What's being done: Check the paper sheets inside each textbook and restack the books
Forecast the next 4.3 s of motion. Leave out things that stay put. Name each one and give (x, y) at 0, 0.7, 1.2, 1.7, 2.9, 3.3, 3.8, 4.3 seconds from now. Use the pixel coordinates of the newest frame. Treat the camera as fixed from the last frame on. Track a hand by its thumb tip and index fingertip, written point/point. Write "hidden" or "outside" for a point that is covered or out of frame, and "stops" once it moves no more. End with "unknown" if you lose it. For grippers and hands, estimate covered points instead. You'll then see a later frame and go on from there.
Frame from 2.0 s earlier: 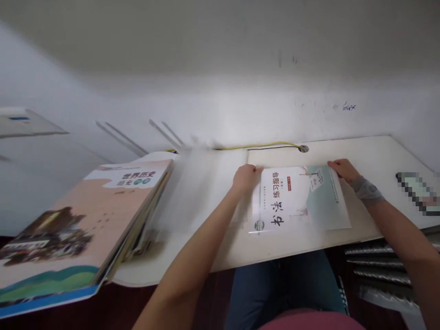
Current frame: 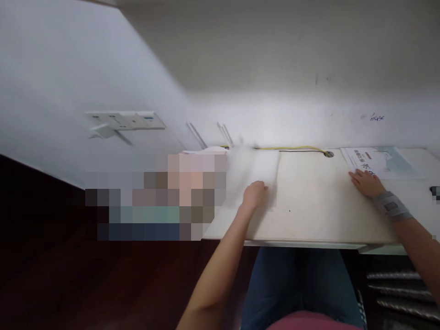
pink world history textbook: (172, 185) (172, 185) (172, 185) (172, 185) (288, 123) (303, 190) (289, 193) (286, 192)
clear plastic book cover: (253, 179) (288, 171) (300, 197) (294, 196) (291, 212) (300, 197) stops
left hand: (267, 189)/(262, 191) (279, 159)/(285, 160) (250, 202)/(248, 191) (232, 189)/(231, 179) (241, 163)/(247, 154) (279, 188)/(282, 190) (261, 195)/(263, 194) (259, 196)/(257, 192)
right hand: (352, 180)/(349, 174) (299, 204)/(321, 185) (369, 216)/(356, 203) (351, 229)/(348, 211) (336, 223)/(334, 210) (338, 222)/(333, 210) (338, 223)/(332, 211) (317, 227)/(312, 212)

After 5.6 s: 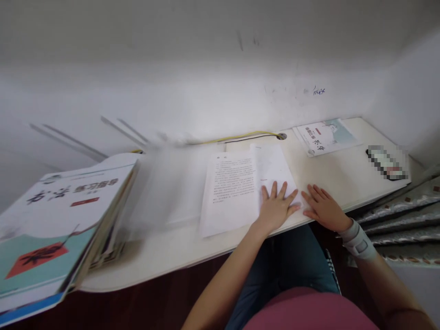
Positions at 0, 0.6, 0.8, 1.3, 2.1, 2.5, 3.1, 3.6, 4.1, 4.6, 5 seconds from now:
pink world history textbook: (251, 188) (254, 188) (254, 187) (258, 190) (258, 188) (259, 187) (260, 187) (260, 188) (261, 188) stops
left hand: (299, 207)/(296, 191) (305, 208)/(304, 192) (304, 215)/(303, 198) (309, 218)/(307, 202) (304, 190)/(294, 170) (308, 189)/(299, 167) (293, 194)/(284, 176) (297, 197)/(291, 178) (301, 196)/(295, 178) (307, 194)/(301, 173) (267, 201)/(260, 183)
right hand: (304, 213)/(302, 193) (304, 215)/(305, 189) (304, 214)/(305, 189) (306, 209)/(305, 190) (315, 201)/(312, 186) (314, 201)/(312, 186) (312, 193)/(312, 179) (313, 193)/(312, 178) (312, 193)/(312, 178) (314, 193)/(314, 178) (282, 218)/(287, 195)

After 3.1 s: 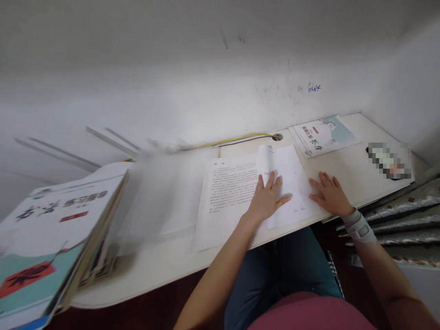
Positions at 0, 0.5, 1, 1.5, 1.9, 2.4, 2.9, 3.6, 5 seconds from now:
pink world history textbook: (256, 192) (256, 193) (257, 193) (261, 191) (260, 193) (260, 194) (261, 193) (261, 191) (287, 190)
clear plastic book cover: (262, 192) (263, 193) (263, 193) (264, 191) (261, 193) (260, 194) (261, 193) (262, 193) (253, 202)
left hand: (291, 199)/(281, 179) (295, 201)/(288, 181) (299, 201)/(292, 180) (304, 198)/(299, 175) (264, 206)/(256, 188) (269, 209)/(259, 189) (267, 210)/(258, 191) (202, 209)/(197, 210) (159, 198)/(152, 198)
right hand: (311, 195)/(311, 181) (312, 196)/(311, 180) (311, 196)/(311, 180) (313, 195)/(313, 180) (279, 224)/(284, 199) (282, 219)/(291, 195) (273, 212)/(281, 187) (265, 219)/(263, 206) (308, 183)/(300, 174)

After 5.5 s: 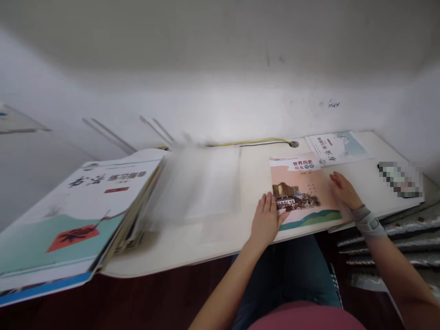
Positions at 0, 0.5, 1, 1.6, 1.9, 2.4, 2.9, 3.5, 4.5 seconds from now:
pink world history textbook: (302, 193) (303, 192) (300, 193) (287, 191) stops
left hand: (287, 214)/(275, 197) (288, 214)/(275, 197) (278, 207)/(275, 193) (237, 213)/(239, 206) (233, 211)/(237, 203) (243, 216)/(245, 207) (246, 232)/(247, 212) (235, 225)/(238, 208) (238, 229)/(242, 217)
right hand: (332, 185)/(330, 173) (324, 186)/(322, 182) (296, 198)/(285, 182) (253, 220)/(250, 203) (248, 229)/(246, 207) (245, 251)/(239, 226) (248, 242)/(246, 224) (248, 241)/(244, 222) (242, 255)/(247, 219)

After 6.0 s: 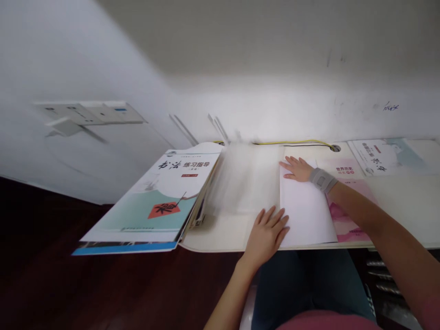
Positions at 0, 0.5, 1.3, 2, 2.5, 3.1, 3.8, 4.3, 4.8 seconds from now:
pink world history textbook: (327, 197) (324, 198) (320, 200) (320, 197) (318, 199) (318, 197) (316, 200) (317, 200) (357, 199)
clear plastic book cover: (306, 197) (305, 199) (310, 202) (311, 198) (311, 199) (311, 198) (311, 200) (313, 200) (357, 199)
left hand: (287, 230)/(289, 219) (287, 224)/(289, 213) (325, 223)/(308, 199) (337, 216)/(314, 194) (329, 223)/(308, 199) (336, 227)/(322, 201) (256, 214)/(244, 205) (256, 215)/(254, 209) (358, 185)/(348, 168)
right hand: (285, 176)/(281, 162) (303, 171)/(300, 162) (328, 215)/(326, 197) (328, 214)/(326, 199) (328, 213)/(325, 198) (328, 214)/(325, 200) (301, 175)/(307, 162) (295, 204)/(302, 182) unknown

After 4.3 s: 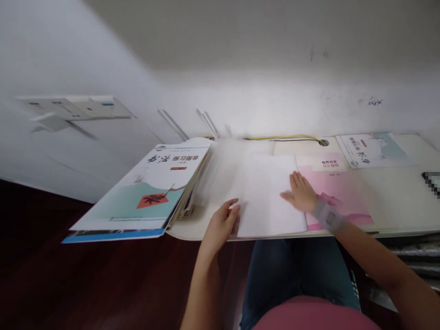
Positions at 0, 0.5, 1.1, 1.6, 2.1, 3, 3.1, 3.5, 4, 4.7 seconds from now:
pink world history textbook: (301, 192) (334, 188) (328, 199) (331, 194) (332, 194) (317, 197) (317, 199) (315, 195) stops
clear plastic book cover: (297, 192) (334, 188) (328, 199) (331, 194) (332, 194) (317, 197) (317, 199) (315, 195) stops
left hand: (239, 206)/(240, 202) (333, 174)/(328, 161) (323, 200)/(311, 182) (322, 198)/(313, 182) (292, 166)/(286, 171) (277, 162)/(276, 156) (285, 163)/(282, 153) (315, 183)/(302, 170) (302, 177)/(298, 168) (278, 168)/(273, 160)

